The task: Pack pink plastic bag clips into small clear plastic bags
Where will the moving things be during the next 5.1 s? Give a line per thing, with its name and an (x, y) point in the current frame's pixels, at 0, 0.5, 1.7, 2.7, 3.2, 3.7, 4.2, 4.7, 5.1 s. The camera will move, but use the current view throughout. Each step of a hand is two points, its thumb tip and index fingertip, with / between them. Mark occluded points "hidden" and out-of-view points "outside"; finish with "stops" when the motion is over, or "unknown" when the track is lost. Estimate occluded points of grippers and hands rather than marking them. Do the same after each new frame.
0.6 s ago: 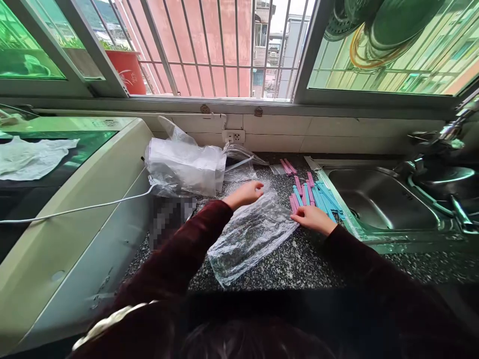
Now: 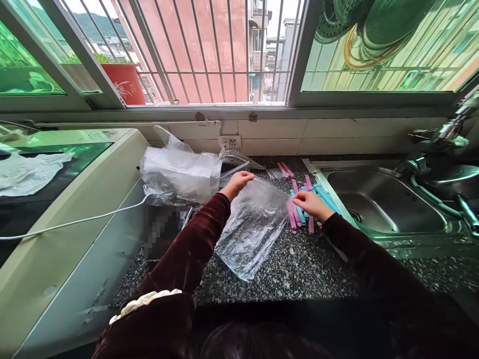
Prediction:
large clear plastic bag: (253, 224) (256, 214) (247, 234) (250, 235) (252, 239) (243, 232) (241, 227) (239, 227) (242, 235)
left hand: (254, 175)/(252, 178) (246, 215)/(249, 210) (220, 234)/(235, 224) (245, 260)/(250, 247) (226, 248)/(238, 247) (224, 241)/(225, 246) (225, 245)/(226, 233) (224, 244)/(227, 243) (227, 252)/(231, 254)
right hand: (294, 200)/(294, 205) (282, 181)/(280, 183) (256, 262)/(260, 257) (282, 232)/(286, 235) (284, 234)/(280, 228) (260, 232)/(264, 240) (262, 231)/(266, 228) (261, 234)/(265, 239) (256, 243)/(256, 241)

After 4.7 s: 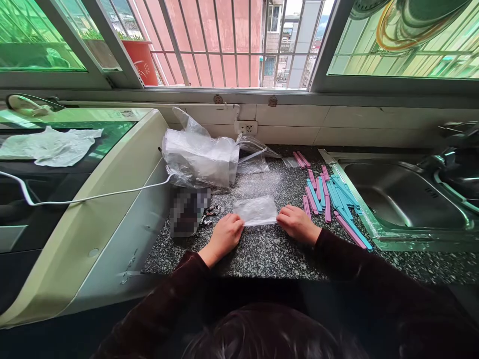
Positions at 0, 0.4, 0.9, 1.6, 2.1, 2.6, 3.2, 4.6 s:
large clear plastic bag: (256, 211) (260, 218) (259, 229) (268, 224) (266, 224) (256, 221) (249, 212) (250, 221)
pink bag clip: (307, 204) (307, 204) (307, 204) (307, 204) (307, 204) (308, 208) (277, 197) (253, 200)
left hand: (242, 226)/(244, 225) (247, 232)/(250, 235) (250, 197)/(249, 199) (245, 187)/(258, 195) (264, 210)/(260, 214) (256, 208)/(252, 211) (248, 200)/(244, 204) (251, 198)/(250, 202)
right hand: (278, 219)/(280, 224) (273, 227)/(272, 225) (284, 234)/(288, 247) (275, 216)/(276, 220) (277, 213)/(279, 217) (312, 204)/(307, 207) (282, 198)/(282, 198) (261, 211)/(263, 207)

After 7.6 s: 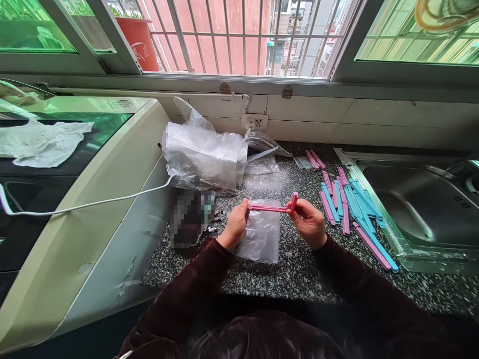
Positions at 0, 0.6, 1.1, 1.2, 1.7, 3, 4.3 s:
pink bag clip: (275, 208) (281, 207) (284, 207) (284, 207) (281, 210) (288, 211) (277, 211)
left hand: (249, 197)/(254, 209) (248, 195)/(252, 207) (246, 194)/(252, 205) (246, 194)/(252, 206) (249, 195)/(253, 205) (263, 217)/(262, 200) (260, 207)/(255, 213)

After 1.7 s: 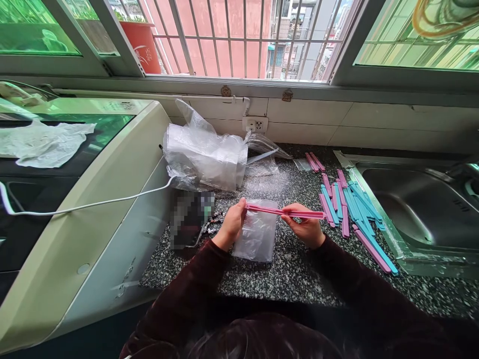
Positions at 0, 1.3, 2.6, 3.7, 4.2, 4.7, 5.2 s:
large clear plastic bag: (256, 232) (261, 233) (262, 230) (263, 238) stops
pink bag clip: (281, 212) (288, 213) (276, 213) (267, 213) stops
left hand: (249, 197)/(253, 207) (263, 219)/(262, 202) (260, 209)/(255, 215) (267, 216)/(266, 216) (266, 211)/(260, 216) (264, 213)/(259, 218) (263, 211)/(262, 216)
right hand: (283, 215)/(283, 212) (283, 215)/(283, 213) (286, 216)/(286, 215) (278, 218)/(271, 213) (276, 219)/(272, 213) (276, 218)/(275, 221) (278, 216)/(278, 220)

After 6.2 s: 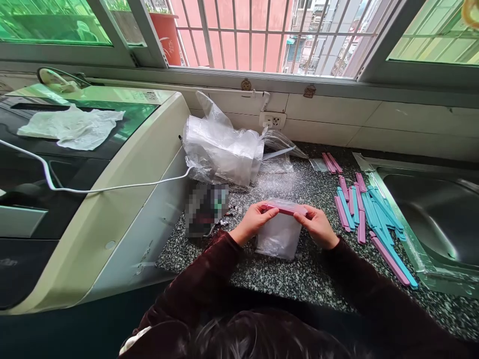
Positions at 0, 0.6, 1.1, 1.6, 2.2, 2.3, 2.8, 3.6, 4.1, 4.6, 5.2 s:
large clear plastic bag: (279, 231) (274, 220) (284, 218) (319, 174) (318, 160) stops
pink bag clip: (283, 210) (275, 199) (289, 200) (328, 160) (332, 157) stops
small clear plastic bag: hidden hidden hidden hidden hidden hidden hidden hidden (245, 147) (260, 144) (295, 210)
left hand: (280, 209)/(280, 207) (269, 198)/(268, 197) (286, 196)/(283, 199) (314, 170)/(309, 173) (315, 169)/(305, 160) (314, 170)/(305, 161) (293, 176)/(292, 180) (230, 155)/(226, 152) (244, 166)/(243, 160) (250, 155)/(247, 151) (281, 202)/(279, 204)
right hand: (294, 213)/(289, 212) (285, 221)/(288, 227) (305, 206)/(302, 202) (336, 169)/(337, 172) (332, 164)/(335, 166) (332, 164)/(336, 166) (279, 139)/(279, 142) (240, 129)/(241, 132) (236, 134)/(238, 133) (275, 144)/(275, 150) (311, 217)/(311, 219)

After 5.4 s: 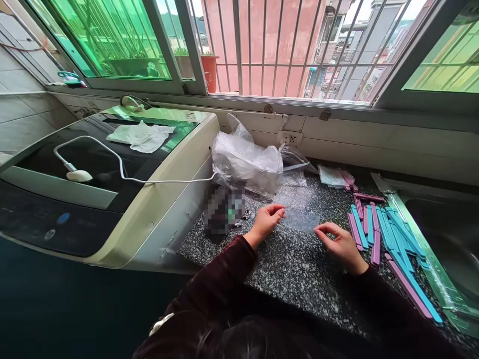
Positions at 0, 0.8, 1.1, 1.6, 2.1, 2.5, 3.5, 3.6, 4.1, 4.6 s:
small clear plastic bag: (301, 220) (305, 229) (307, 229) (304, 222) (305, 227) (306, 232) (303, 228) (303, 227) (305, 226) (300, 236)
left hand: (287, 209)/(286, 210) (294, 218)/(287, 220) (294, 219)/(288, 220) (290, 216)/(285, 213) (293, 220)/(288, 220) (293, 222)/(292, 224) (290, 214)/(286, 219) (290, 213)/(286, 219) (290, 216)/(287, 219) (297, 227)/(294, 230)
right hand: (315, 230)/(315, 233) (323, 227)/(321, 229) (325, 228)/(322, 227) (322, 235)/(315, 232) (324, 230)/(321, 224) (321, 232)/(318, 232) (322, 233)/(320, 235) (322, 232)/(321, 234) (324, 232)/(324, 235) (308, 236)/(309, 239)

